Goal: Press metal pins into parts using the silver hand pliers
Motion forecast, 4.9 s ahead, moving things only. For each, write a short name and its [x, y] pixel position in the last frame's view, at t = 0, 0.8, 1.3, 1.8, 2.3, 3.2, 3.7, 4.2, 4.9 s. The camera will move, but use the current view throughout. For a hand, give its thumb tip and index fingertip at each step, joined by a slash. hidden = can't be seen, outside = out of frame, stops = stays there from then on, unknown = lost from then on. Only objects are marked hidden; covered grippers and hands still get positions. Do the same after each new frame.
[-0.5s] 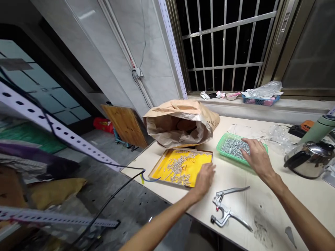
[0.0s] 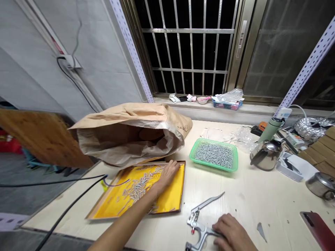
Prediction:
silver hand pliers: [202, 224] [202, 224] [201, 224] [200, 227] [209, 223] [213, 215] [198, 226] [201, 227] [203, 225]
yellow tray of small parts: [140, 190] [140, 190] [140, 190] [140, 190] [140, 190] [140, 190] [140, 190] [140, 190] [148, 191]
left hand: [177, 167]/[179, 169] [194, 222]/[190, 227] [197, 239]/[189, 244] [196, 244]/[188, 249] [207, 240]/[207, 218] [214, 226]/[214, 211] outside/[228, 234] outside/[232, 231] [98, 199]/[104, 197]
right hand: [216, 236]/[211, 229] [218, 233]/[213, 232] [220, 234]/[214, 235] [214, 240]/[209, 200] [215, 236]/[214, 214] [219, 222]/[218, 210] [201, 217]/[199, 218] [183, 216]/[177, 221] [180, 181]/[179, 173]

